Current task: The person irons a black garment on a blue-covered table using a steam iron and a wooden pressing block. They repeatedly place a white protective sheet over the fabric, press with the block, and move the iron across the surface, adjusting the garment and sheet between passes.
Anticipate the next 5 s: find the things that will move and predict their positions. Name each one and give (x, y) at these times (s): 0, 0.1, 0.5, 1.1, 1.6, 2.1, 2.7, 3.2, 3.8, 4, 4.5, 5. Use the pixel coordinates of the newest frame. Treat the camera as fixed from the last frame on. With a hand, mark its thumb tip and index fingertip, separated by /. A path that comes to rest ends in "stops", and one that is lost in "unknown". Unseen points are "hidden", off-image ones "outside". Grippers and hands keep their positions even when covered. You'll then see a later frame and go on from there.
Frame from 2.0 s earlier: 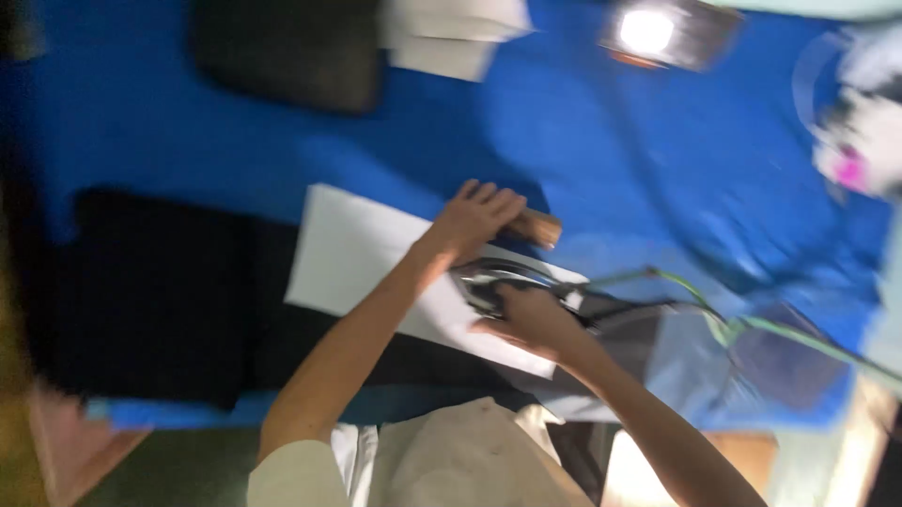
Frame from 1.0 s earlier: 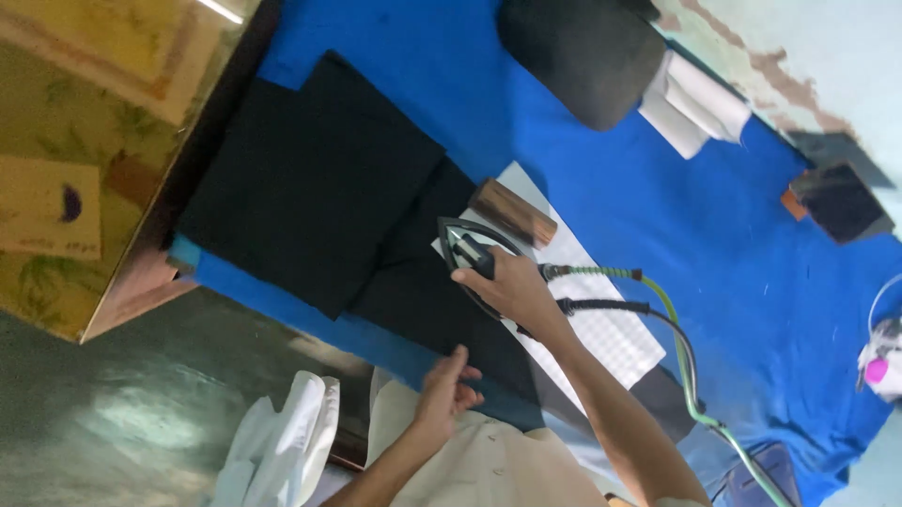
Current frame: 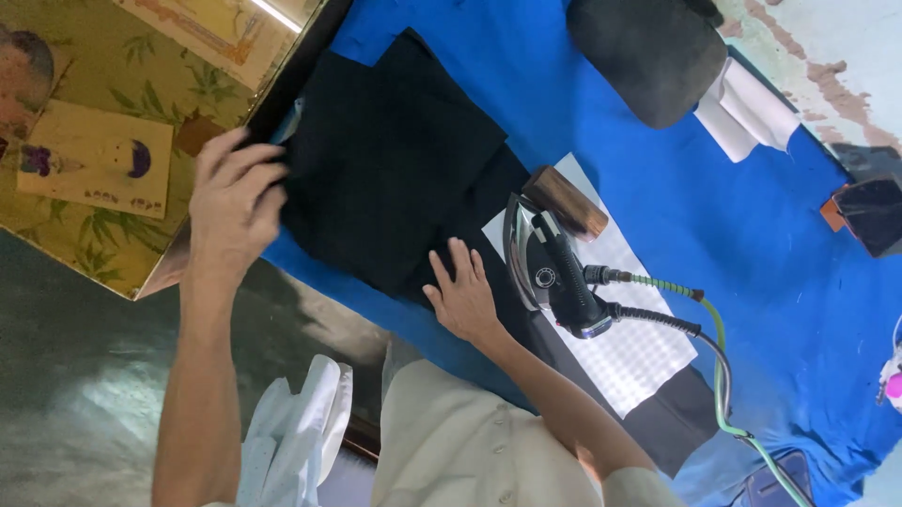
steam iron: (554, 270) (554, 270) (554, 270) (554, 270) (555, 281) (486, 305) (422, 290) (428, 299) (416, 295) stops
left hand: (284, 180)/(282, 174) (306, 170)/(315, 164) (290, 158)/(285, 143) (489, 310)/(485, 277) (368, 309)/(369, 297) (262, 193)/(223, 172) (266, 201)/(248, 178) (283, 225)/(284, 206) (254, 269)/(257, 254) (256, 274)/(258, 260) (257, 276)/(260, 264) (258, 278)/(262, 268)
right hand: (423, 287)/(434, 249) (428, 286)/(439, 248) (419, 296)/(412, 267) (540, 283)/(559, 266) (532, 282)/(556, 288) (472, 339)/(464, 296) (368, 318)/(415, 306) (373, 318)/(417, 317) (416, 322)/(376, 305) (401, 329)/(387, 299) (363, 323)/(409, 300) (369, 324)/(410, 298)

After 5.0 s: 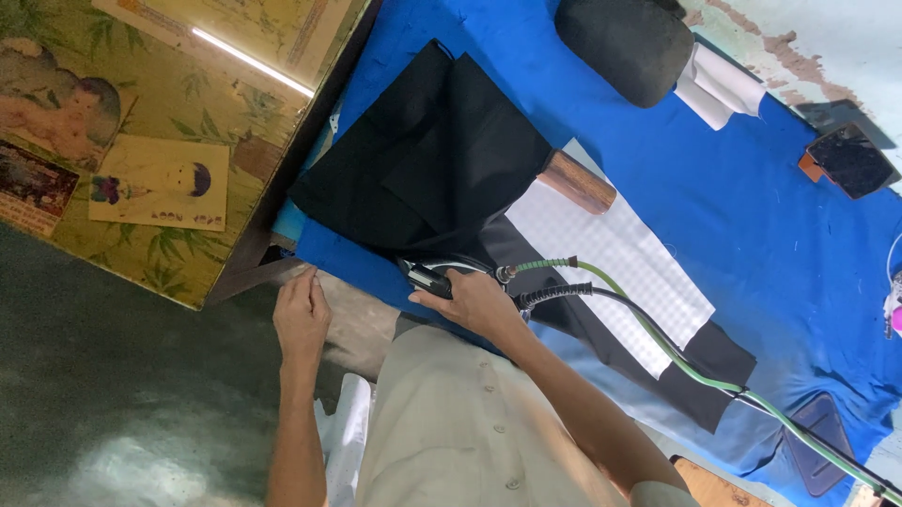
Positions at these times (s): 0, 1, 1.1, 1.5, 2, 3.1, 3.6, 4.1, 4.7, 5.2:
steam iron: (454, 282) (469, 278) (475, 283) (490, 285) (501, 280) (491, 275) (459, 269) (466, 271) (460, 268) (511, 284)
wooden pressing block: (576, 182) (576, 182) (576, 182) (576, 182) (580, 173) (358, 156) (361, 202) (351, 222) (347, 246) (349, 252)
left hand: (313, 279)/(316, 270) (325, 238)/(328, 228) (356, 211)/(359, 200) (562, 164)/(589, 157) (600, 203)/(634, 181) (391, 171)/(364, 96) (385, 218)/(376, 162) (377, 241)/(364, 188) (371, 266)/(351, 214) (367, 261)/(349, 216)
right hand: (421, 306)/(451, 283) (425, 299)/(460, 300) (429, 298)/(462, 303) (447, 291)/(465, 299) (454, 291)/(476, 311) (447, 290)/(480, 296) (405, 277)/(437, 288) (414, 278)/(442, 291) (409, 276)/(436, 286) (471, 300)/(501, 304)

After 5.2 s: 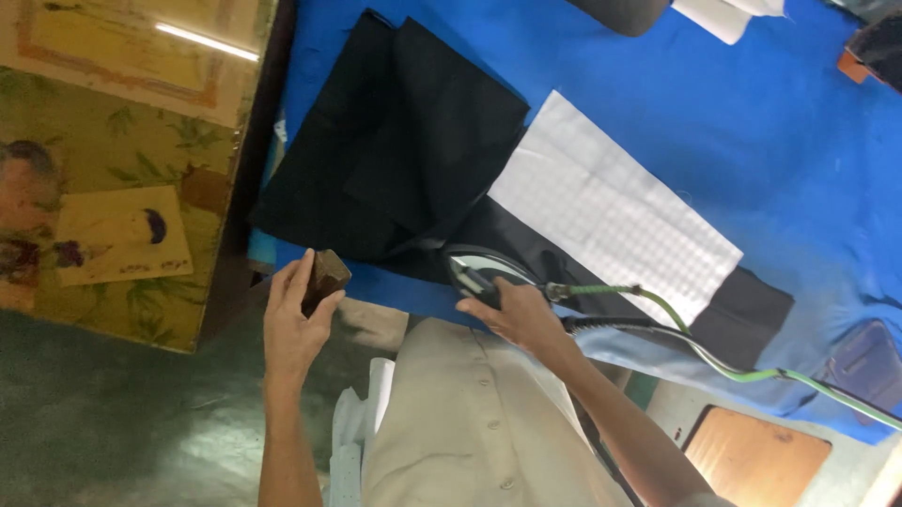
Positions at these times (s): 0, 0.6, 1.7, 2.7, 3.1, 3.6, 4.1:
steam iron: (500, 284) (465, 289) (706, 314) (685, 306) (665, 307) (608, 296) (545, 275)
wooden pressing block: (323, 280) (373, 269) (652, 235) stops
black trousers: (458, 204) (458, 204) (458, 204) (422, 205) (472, 187) stops
left hand: (338, 293)/(308, 251) (385, 294)/(374, 246) (634, 235)/(645, 210) (307, 95)/(287, 84) (369, 82)/(351, 56) (484, 266)/(491, 233) (460, 237)/(459, 225)
right hand: (458, 311)/(495, 303) (417, 334)/(461, 320) (703, 341)/(692, 327) (669, 331)/(684, 327) (645, 343)/(672, 344) (591, 343)/(599, 326) (508, 289)/(520, 292)

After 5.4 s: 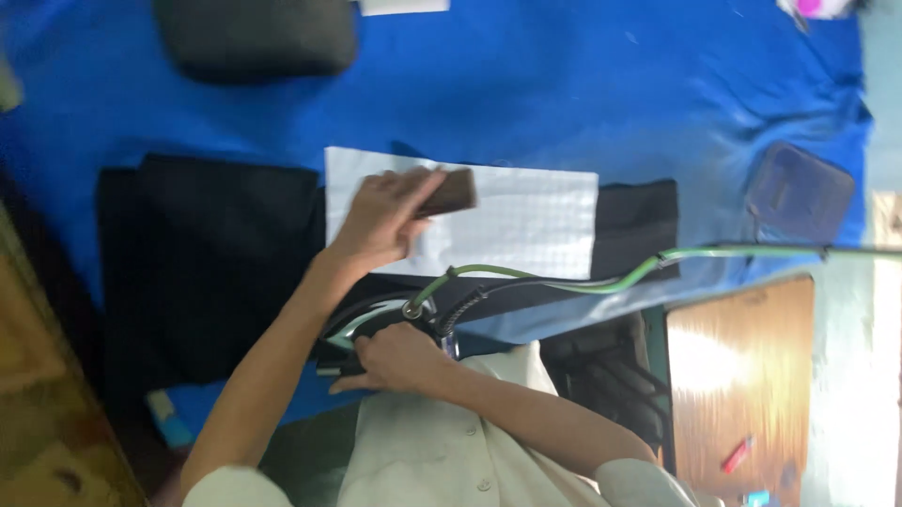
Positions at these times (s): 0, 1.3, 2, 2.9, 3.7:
steam iron: (383, 332) (371, 344) (406, 341) (371, 358) (585, 298)
wooden pressing block: (434, 194) (237, 418) (291, 459) (247, 402) (421, 325)
left hand: (432, 222)/(445, 173) (218, 431)/(201, 401) (279, 467)/(257, 449) (270, 406)/(222, 391) (445, 336)/(437, 305)
right hand: (337, 393)/(377, 359) (351, 393)/(372, 357) (372, 395)/(411, 339) (332, 419)/(375, 390) (575, 336)/(590, 315)

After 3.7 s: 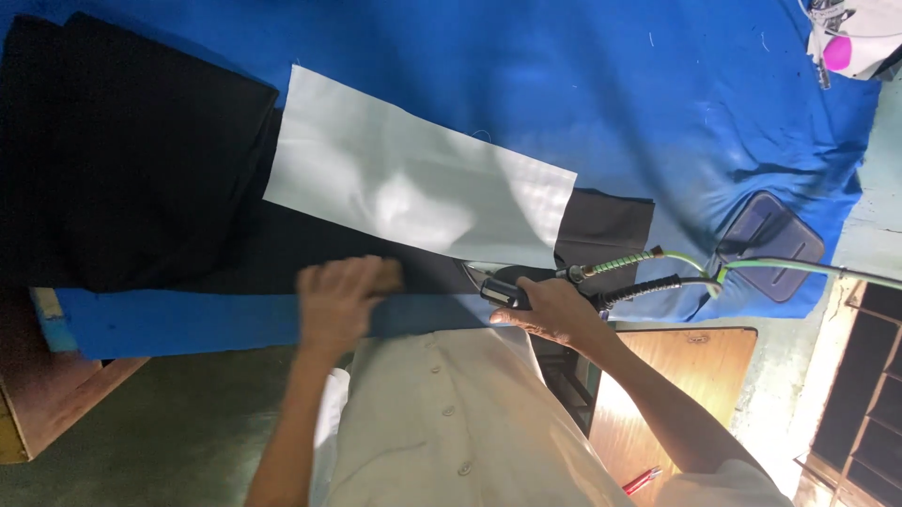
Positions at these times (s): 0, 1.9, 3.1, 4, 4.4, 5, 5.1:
steam iron: (524, 289) hidden (396, 293) (404, 303) (552, 305) (401, 301) (396, 301)
wooden pressing block: (355, 277) (288, 282) (288, 282) (287, 271) (374, 282) (310, 278) (309, 276)
left hand: (375, 294)/(373, 259) outside (384, 164)/(390, 160) (315, 284)/(302, 250) (409, 298)/(405, 265) (326, 290)/(296, 260) (327, 288)/(296, 258)

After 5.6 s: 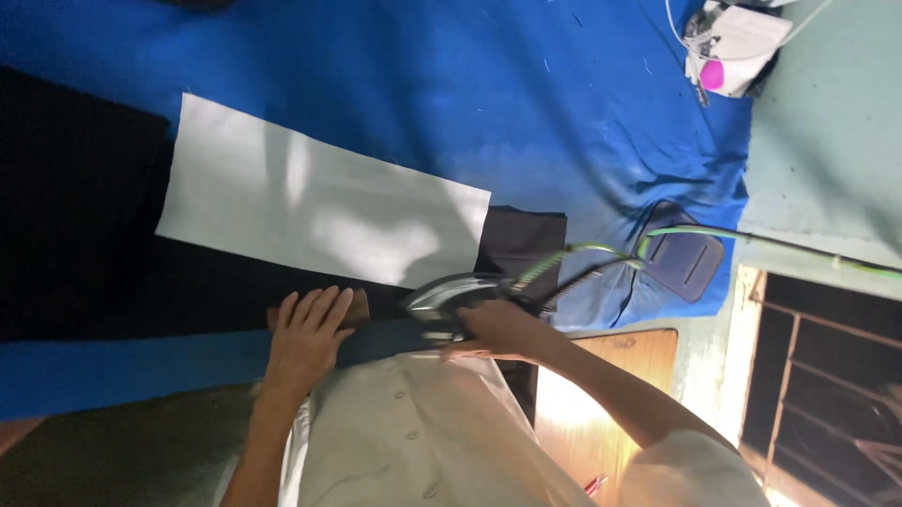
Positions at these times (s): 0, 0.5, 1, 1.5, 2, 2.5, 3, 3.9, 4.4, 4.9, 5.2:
steam iron: (465, 304) (550, 310) (456, 323) (518, 309) (590, 308) (613, 308) (654, 318) (618, 318) (587, 304) (487, 276) (375, 254)
wooden pressing block: (320, 310) (413, 313) (315, 312) (399, 308) (467, 307) (497, 305) (528, 305) (491, 132) stops
white pressing sheet: (324, 197) (324, 197) (324, 197) (324, 197) (324, 197) (324, 197) (324, 197) (337, 210) (328, 225) stops
left hand: (353, 329)/(348, 293) (441, 333)/(445, 300) (337, 323)/(316, 293) (423, 331)/(430, 298) (498, 323)/(505, 294) (529, 322)/(534, 294) (561, 321)/(564, 296) (241, 218)/(194, 234) (291, 272)/(252, 259) (371, 288)/(363, 257) (259, 279)/(245, 250)
right hand: (441, 360)/(468, 330) (526, 354)/(546, 331) (421, 374)/(451, 354) (495, 359)/(513, 332) (569, 346)/(584, 332) (596, 336)/(608, 327) (638, 331)/(645, 332) (625, 318)/(623, 316) (609, 310)/(578, 305) (488, 313)/(481, 290) (338, 303)/(385, 281)

